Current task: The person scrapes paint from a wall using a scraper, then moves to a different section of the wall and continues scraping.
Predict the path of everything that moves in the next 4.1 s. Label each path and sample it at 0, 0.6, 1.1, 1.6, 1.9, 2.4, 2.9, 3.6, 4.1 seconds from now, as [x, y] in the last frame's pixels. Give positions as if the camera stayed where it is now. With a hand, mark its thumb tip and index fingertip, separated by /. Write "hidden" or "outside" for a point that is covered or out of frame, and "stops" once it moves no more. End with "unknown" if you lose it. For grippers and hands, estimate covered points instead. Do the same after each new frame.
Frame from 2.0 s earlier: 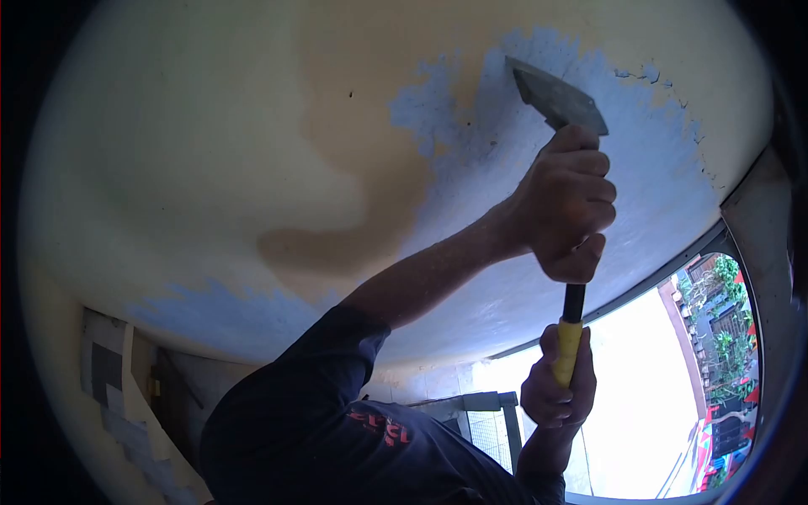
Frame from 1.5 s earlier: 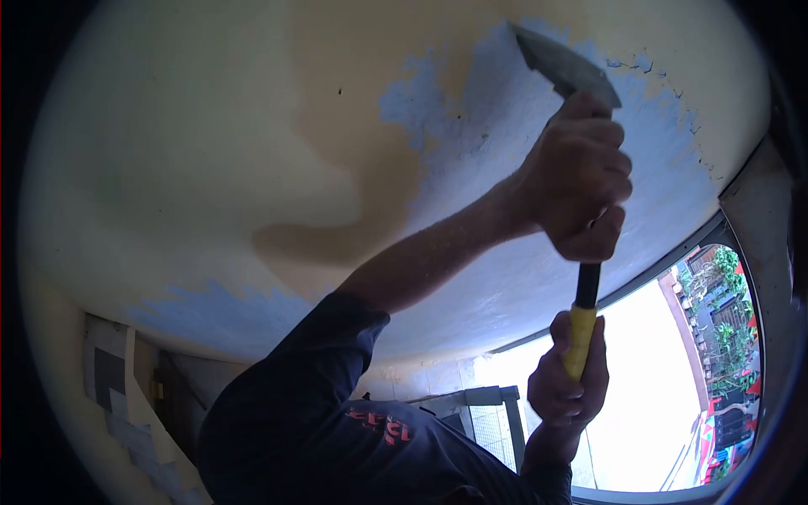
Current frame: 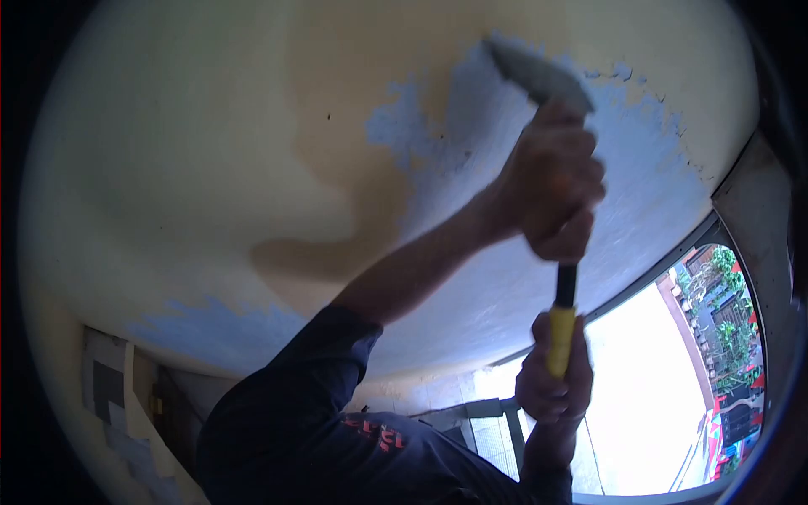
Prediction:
metal paint scraper with black and yellow handle: [543, 80] [510, 108] [504, 111] [509, 83] [494, 136] [502, 94] [502, 67] [488, 75] [483, 117]
left hand: [597, 217]/[566, 209] [556, 245]/[534, 240] [556, 244]/[535, 234] [562, 225]/[542, 217] [548, 261]/[522, 257] [554, 237]/[531, 225] [562, 214]/[535, 204] [546, 225]/[522, 211] [533, 257]/[509, 244]
right hand: [581, 316]/[544, 346] [556, 337]/[517, 369] [561, 336]/[521, 365] [569, 320]/[526, 353] [547, 346]/[511, 376] [552, 324]/[516, 355] [559, 314]/[520, 351] [549, 320]/[513, 354] [539, 341]/[498, 372]

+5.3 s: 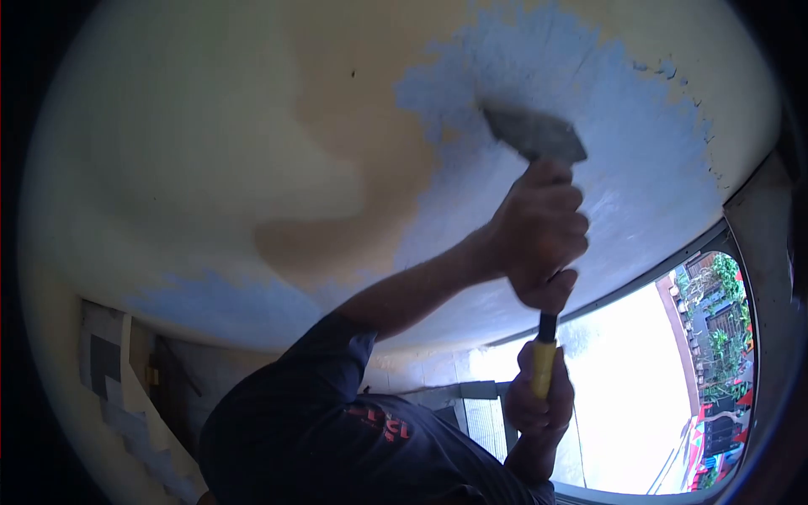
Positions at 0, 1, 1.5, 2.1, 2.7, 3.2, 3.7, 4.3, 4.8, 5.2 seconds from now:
metal paint scraper with black and yellow handle: [537, 135] [537, 143] [536, 150] [533, 146] [523, 166] [525, 155] [515, 175] [529, 173] [532, 159] [530, 166]
left hand: [571, 269]/[550, 253] [570, 274]/[550, 258] [565, 273]/[548, 258] [566, 277]/[550, 262] [551, 289]/[532, 274] [547, 283]/[531, 268] [541, 292]/[526, 279] [550, 292]/[531, 277] [554, 282]/[539, 269] [562, 284]/[536, 271]
right hand: [563, 343]/[529, 370] [564, 345]/[530, 369] [555, 348]/[523, 373] [554, 346]/[520, 372] [546, 354]/[511, 378] [547, 350]/[512, 373] [537, 353]/[504, 377] [545, 355]/[512, 377] [553, 347]/[519, 368] [550, 350]/[516, 371]

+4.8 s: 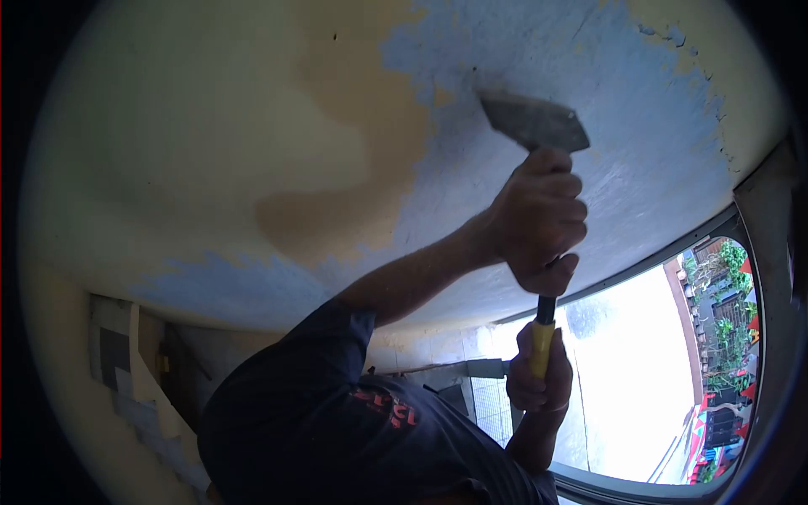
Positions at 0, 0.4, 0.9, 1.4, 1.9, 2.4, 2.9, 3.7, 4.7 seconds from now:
metal paint scraper with black and yellow handle: [537, 124] [534, 132] [521, 155] [520, 117] [512, 136] [526, 106] [504, 138] [511, 109] [493, 152]
left hand: [561, 256]/[545, 242] [570, 259]/[542, 244] [547, 270]/[532, 254] [563, 258]/[535, 240] [547, 262]/[527, 246] [565, 253]/[537, 234] [537, 262]/[517, 244] [556, 247]/[530, 230] [528, 271]/[513, 254]
right hand: [560, 327]/[524, 349] [557, 331]/[520, 352] [547, 336]/[514, 357] [554, 326]/[513, 348] [544, 329]/[506, 352] [557, 326]/[516, 347] [541, 329]/[503, 351] [553, 324]/[511, 348] [537, 337]/[500, 358]

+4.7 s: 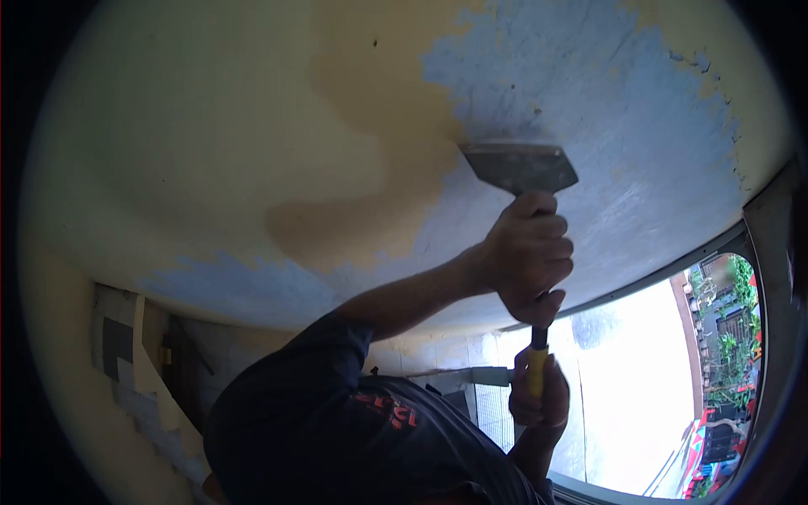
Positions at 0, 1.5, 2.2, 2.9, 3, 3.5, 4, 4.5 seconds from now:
metal paint scraper with black and yellow handle: [521, 168] [530, 151] [526, 171] [508, 174] [509, 172] [520, 145] [514, 157] [522, 119]
left hand: [552, 290]/[538, 272] [561, 284]/[541, 264] [550, 292]/[536, 275] [540, 291]/[522, 278] [542, 285]/[524, 270] [560, 277]/[536, 261] [551, 281]/[530, 266] [568, 270]/[540, 250]
right hand: [554, 353]/[518, 372] [556, 343]/[516, 362] [551, 351]/[513, 369] [539, 348]/[499, 367] [544, 344]/[505, 363] [553, 341]/[510, 360] [550, 345]/[508, 366] [561, 336]/[513, 359]

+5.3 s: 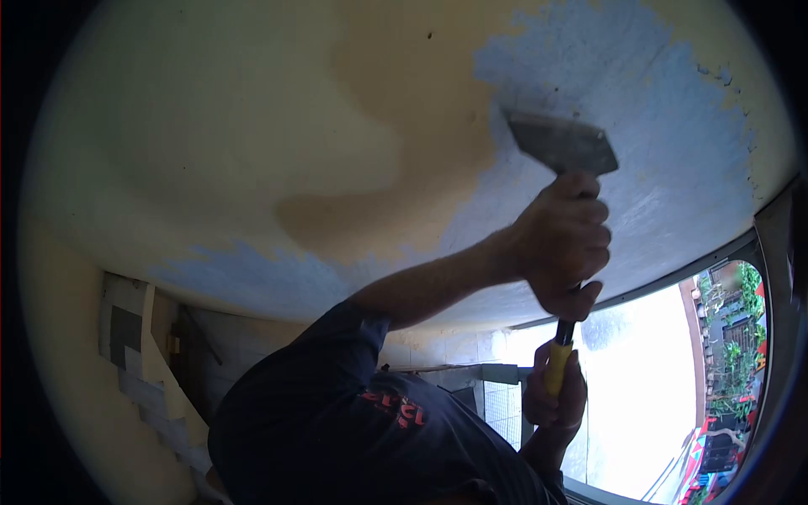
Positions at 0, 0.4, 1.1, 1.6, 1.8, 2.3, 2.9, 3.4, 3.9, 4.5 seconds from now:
metal paint scraper with black and yellow handle: [563, 144] [543, 146] [548, 144] [564, 116] [545, 134] [555, 90] [531, 157] [547, 115] [552, 82] [537, 141]
left hand: [594, 277]/[574, 258] [579, 281]/[556, 261] [588, 279]/[564, 259] [593, 281]/[577, 256] [586, 281]/[563, 262] [601, 261]/[572, 241] [560, 294]/[541, 277] [588, 277]/[558, 258] [593, 259]/[570, 239] [571, 287]/[548, 271]
right hand: [580, 347]/[538, 362] [568, 348]/[524, 366] [575, 343]/[531, 362] [583, 348]/[535, 367] [579, 351]/[533, 371] [581, 340]/[531, 360] [549, 358]/[508, 374] [566, 349]/[520, 372] [581, 341]/[528, 362] [563, 348]/[518, 368]

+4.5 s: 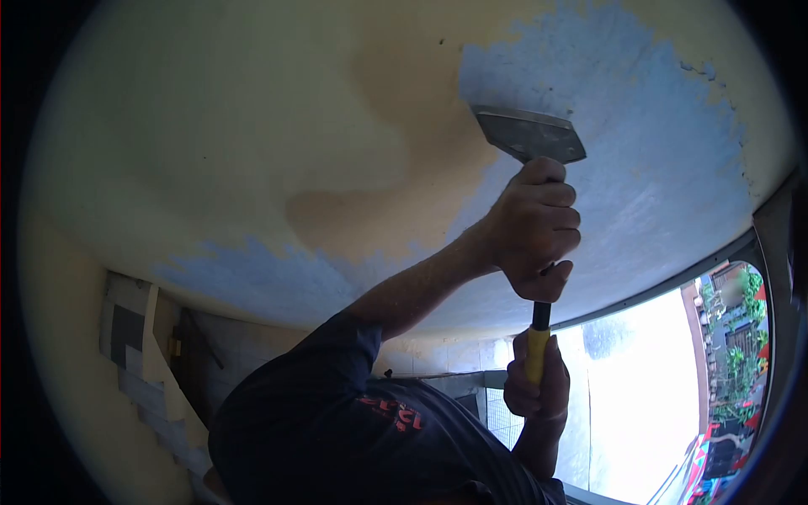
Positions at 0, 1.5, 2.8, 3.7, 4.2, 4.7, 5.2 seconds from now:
metal paint scraper with black and yellow handle: [530, 135] [532, 166] [543, 167] [553, 169] [540, 188] [554, 170] [538, 198]
left hand: [566, 266]/[543, 252] [565, 269]/[544, 262] [574, 278]/[551, 265] [570, 280]/[557, 267] [554, 289]/[543, 277] [559, 280]/[548, 265] [542, 289]/[532, 279]
right hand: [562, 332]/[519, 352] [553, 340]/[516, 357] [562, 340]/[524, 357] [567, 339]/[532, 351] [548, 347]/[517, 357] [553, 337]/[520, 347] [539, 345]/[508, 356]

